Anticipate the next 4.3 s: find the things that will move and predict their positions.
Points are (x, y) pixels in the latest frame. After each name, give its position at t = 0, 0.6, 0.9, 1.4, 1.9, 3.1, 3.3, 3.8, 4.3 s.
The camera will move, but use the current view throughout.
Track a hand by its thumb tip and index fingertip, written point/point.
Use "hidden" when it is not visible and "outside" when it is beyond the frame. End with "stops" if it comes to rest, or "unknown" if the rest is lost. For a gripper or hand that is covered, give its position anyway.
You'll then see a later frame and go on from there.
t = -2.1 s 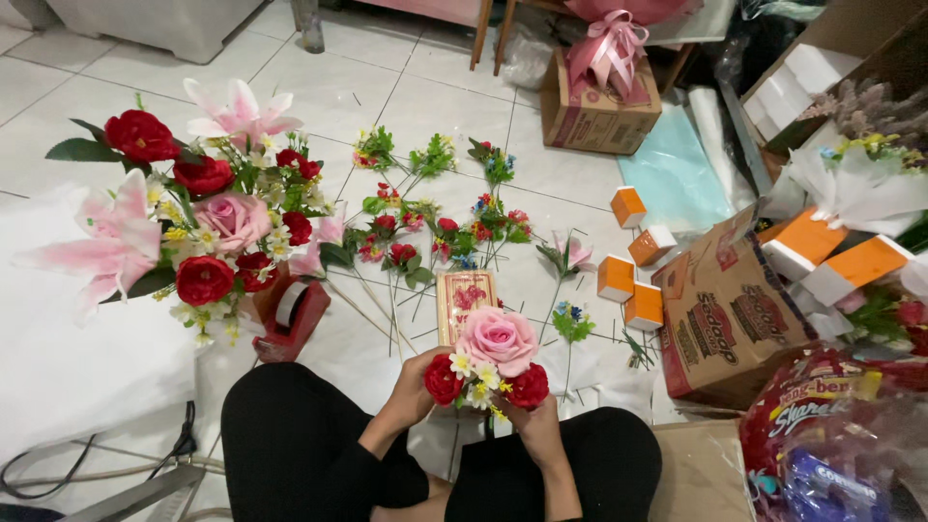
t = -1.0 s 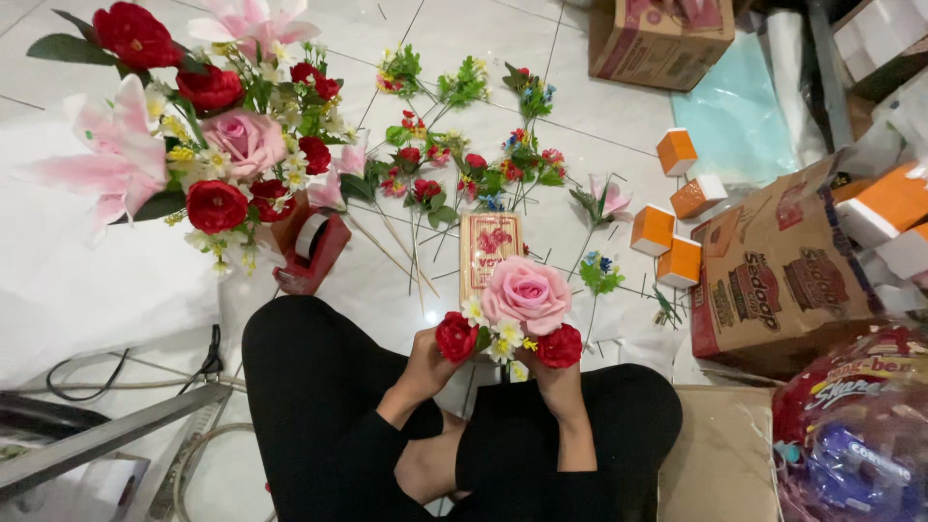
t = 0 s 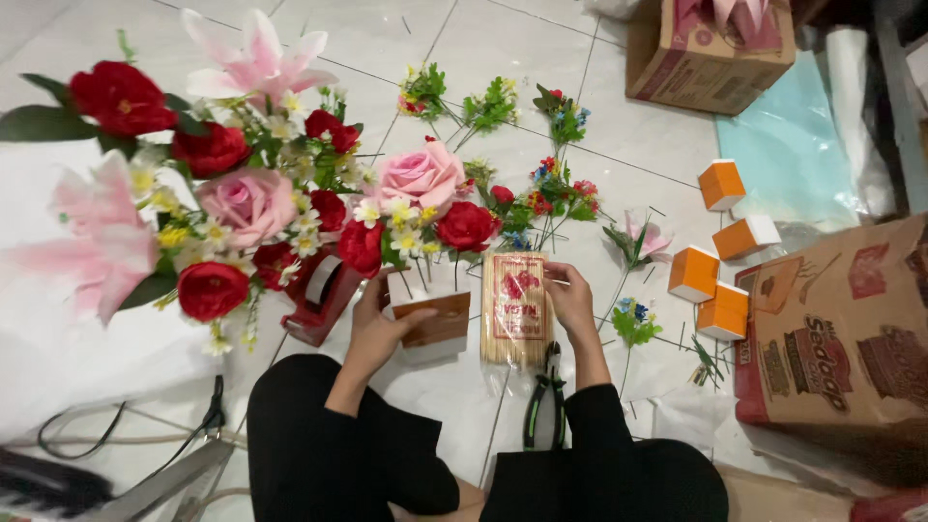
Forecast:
small rose arrangement in orange and white pot: (423, 246) (393, 245) (395, 247) (409, 275) (426, 277) (409, 251) (394, 255) (379, 249) (427, 256)
white and yellow flower sprig with green leaves: (490, 107) (490, 107) (490, 107) (490, 107) (485, 101) (498, 267) (497, 257) (509, 272) (618, 263)
pink and red flower sprig: (415, 106) (415, 106) (415, 106) (415, 106) (413, 114) (559, 311) (563, 305) (563, 305) hidden
left hand: (438, 325)/(397, 275) (417, 304)/(384, 274) (415, 305)/(382, 277) (420, 322)/(376, 303) (427, 321)/(377, 309) (417, 315)/(388, 276) (410, 320)/(382, 282) (402, 317)/(372, 278) (433, 334)/(407, 285)
right hand: (541, 284)/(546, 265) (577, 222)/(578, 188) (575, 225)/(574, 201) (451, 123)/(462, 109) (449, 125)/(461, 124) (499, 309)/(506, 308) (457, 315)/(470, 300) (525, 309)/(526, 305) (542, 301)/(550, 301)

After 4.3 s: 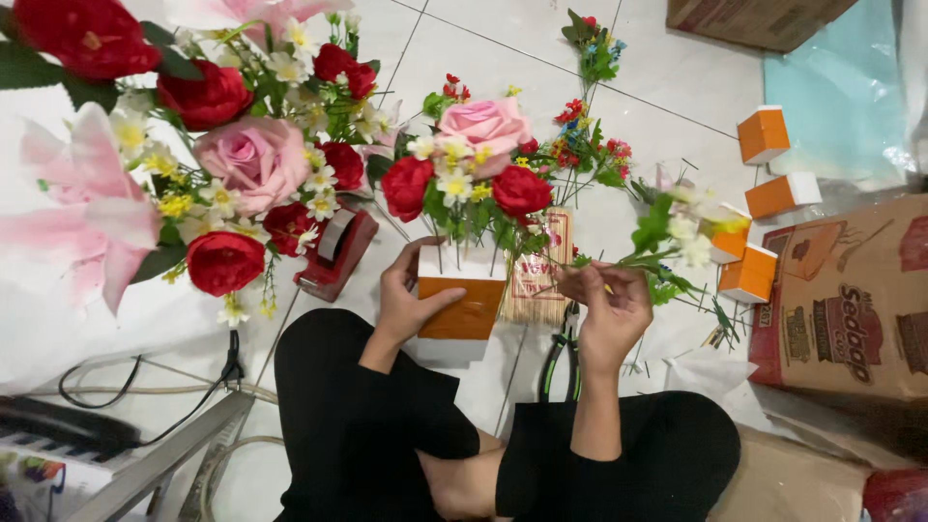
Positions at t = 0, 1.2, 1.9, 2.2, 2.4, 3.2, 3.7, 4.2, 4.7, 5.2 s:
small rose arrangement in orange and white pot: (464, 218) (486, 240) (482, 241) (483, 242) (477, 242) (480, 248) (476, 248) (488, 246) (452, 216) (426, 198)
white and yellow flower sprig with green leaves: (671, 232) (660, 254) (685, 279) (658, 279) (639, 268) (616, 281) (615, 279) (598, 280) (557, 222) (530, 198)
left hand: (470, 301)/(441, 248) (466, 327)/(439, 274) (470, 331)/(450, 271) (472, 334)/(452, 274) (470, 331)/(449, 272) (473, 334)/(447, 278) (473, 328)/(447, 277) (476, 326)/(452, 273) (454, 299)/(420, 249) (443, 279)/(404, 239)
right hand: (590, 272)/(598, 273) (545, 292)/(554, 292) (555, 286)/(548, 300) (529, 291)/(528, 306) (523, 299)/(523, 309) (517, 307)/(519, 305) (520, 311)/(520, 309) (520, 312)/(510, 316) (550, 283)/(555, 269) (485, 272)/(494, 262)

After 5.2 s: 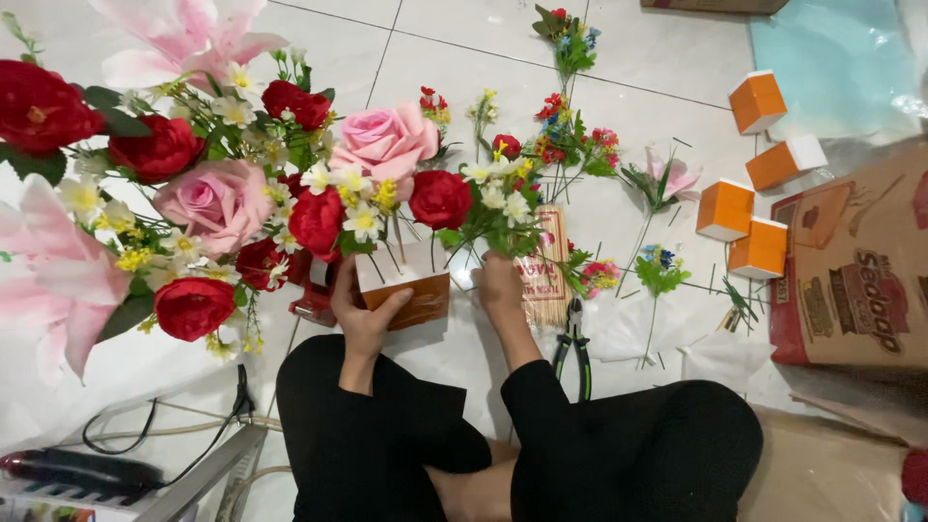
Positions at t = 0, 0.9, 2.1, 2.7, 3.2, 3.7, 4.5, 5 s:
small rose arrangement in orange and white pot: (389, 218) (444, 242) (534, 267) (564, 296) (586, 311) (590, 321) (558, 323) (559, 304)
white and yellow flower sprig with green leaves: (497, 203) (467, 206) (650, 257) (714, 312) (738, 340) (741, 348) (697, 345) (686, 319)
white and yellow flower sprig with green leaves: (508, 236) (522, 175) (326, 252) (344, 277) (376, 293) (409, 327) (416, 356) (426, 326)
left hand: (415, 296)/(372, 260) (431, 286)/(426, 272) (411, 309)/(422, 304) (428, 340)/(427, 338) (438, 353)/(434, 351) (450, 348)/(436, 374) (448, 366)/(440, 369) (475, 350)/(465, 366)
right hand: (473, 280)/(482, 269) (463, 312)/(469, 306) (507, 360)/(540, 337) (512, 388)/(561, 329) (516, 384)/(542, 357) (541, 387)/(573, 344) (511, 394)/(547, 344) (518, 385)/(582, 333)

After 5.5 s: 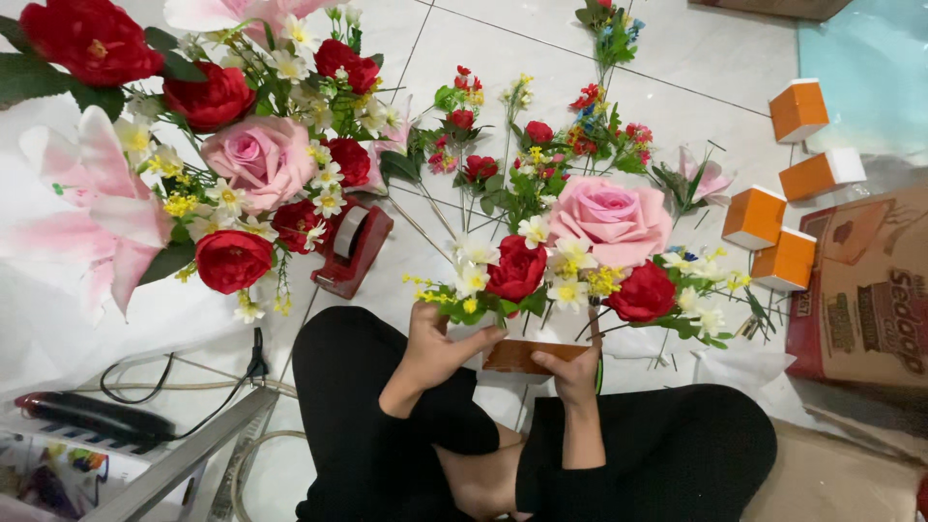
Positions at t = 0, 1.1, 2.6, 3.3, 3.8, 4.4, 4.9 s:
small rose arrangement in orange and white pot: (573, 287) (567, 286) (534, 299) (537, 271) (562, 298) (583, 335) (588, 310)
white and yellow flower sprig with green leaves: (699, 294) (687, 274) (619, 366) (658, 296) (669, 341) (675, 384) (687, 337)
white and yellow flower sprig with green leaves: (461, 287) (449, 313) (437, 256) (432, 252) (452, 276) (471, 306) (475, 300)
left hand: (502, 342)/(493, 322) (484, 387)/(481, 275) (539, 344)/(538, 339) (535, 346)/(509, 284) (521, 351)/(509, 307) (518, 357)/(511, 337) (512, 314)/(520, 294)
right hand: (530, 368)/(584, 312) (535, 376)/(563, 313) (504, 347)/(544, 326) (524, 347)/(576, 302) (577, 339)/(589, 297) (588, 353)/(637, 310) (595, 364)/(622, 353)

